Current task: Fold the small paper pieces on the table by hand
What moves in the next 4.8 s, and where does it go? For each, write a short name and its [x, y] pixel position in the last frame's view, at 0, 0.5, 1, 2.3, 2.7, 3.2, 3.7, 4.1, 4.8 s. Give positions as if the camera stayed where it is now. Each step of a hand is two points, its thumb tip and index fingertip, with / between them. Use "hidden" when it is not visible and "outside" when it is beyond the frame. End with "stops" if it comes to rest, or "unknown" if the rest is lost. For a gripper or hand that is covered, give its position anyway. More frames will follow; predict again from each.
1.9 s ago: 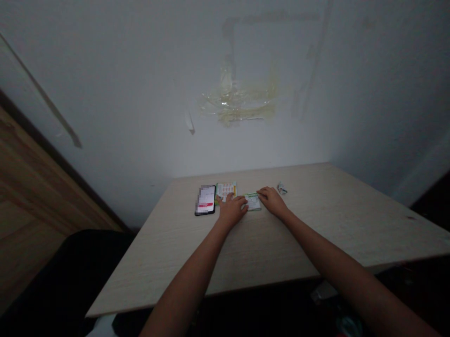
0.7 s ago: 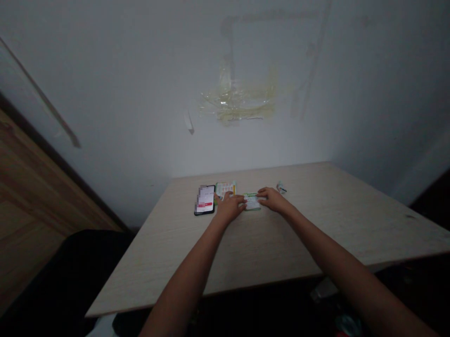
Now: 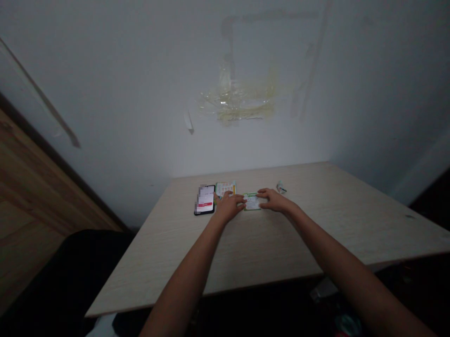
right hand: [260, 206]/[256, 196] [260, 209]/[255, 197] [260, 208]/[257, 202] [258, 196]/[256, 195] [257, 194]/[255, 194] [257, 197]/[255, 194] [258, 200]/[256, 196] [259, 204]/[256, 196] [260, 211]/[256, 197]

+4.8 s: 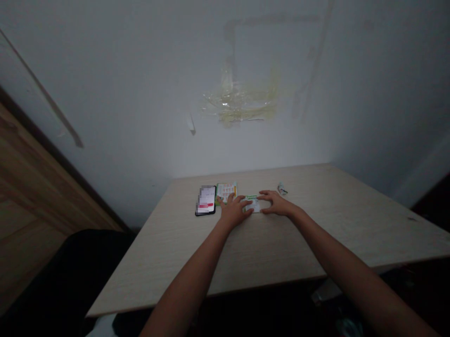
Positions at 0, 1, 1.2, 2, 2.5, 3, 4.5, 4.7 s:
right hand: [261, 212]/[257, 198] [261, 203]/[260, 204] [261, 201]/[259, 202] [259, 196]/[257, 196] [259, 198]/[257, 196] [259, 201]/[257, 198] [262, 209]/[259, 200] [262, 205]/[261, 205]

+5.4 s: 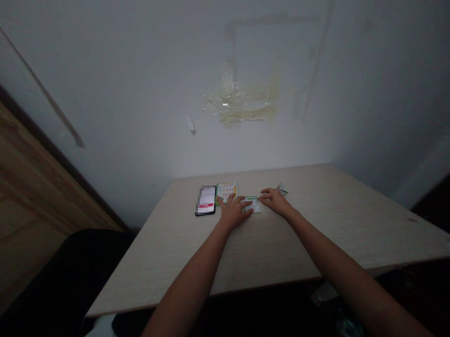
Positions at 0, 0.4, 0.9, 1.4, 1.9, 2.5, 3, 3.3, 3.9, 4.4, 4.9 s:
right hand: [261, 200]/[258, 200] [260, 197]/[257, 196] [259, 199]/[258, 197] [259, 201]/[258, 197] [260, 207]/[258, 198] [261, 213]/[258, 199] [261, 206]/[260, 206] [261, 202]/[259, 202] [259, 197]/[257, 196] [259, 199]/[257, 195] [258, 211]/[255, 203]

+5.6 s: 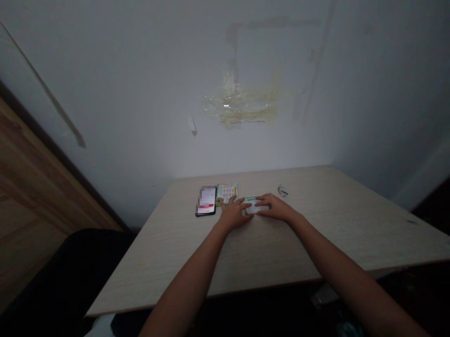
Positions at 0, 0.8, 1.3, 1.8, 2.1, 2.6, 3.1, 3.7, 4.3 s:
left hand: [253, 216]/[252, 205] [252, 211]/[252, 207] [250, 212]/[243, 191] [248, 210]/[249, 205] [251, 213]/[250, 205] [252, 213]/[251, 206] [250, 207]/[249, 207] [251, 206]/[248, 205] [249, 204]/[251, 203]
right hand: [258, 215]/[254, 206] [256, 211]/[255, 208] [261, 205]/[257, 189] [264, 207]/[258, 203] [262, 212]/[258, 204] [262, 211]/[259, 205] [260, 204]/[260, 207] [262, 201]/[262, 203] [259, 202]/[259, 202]

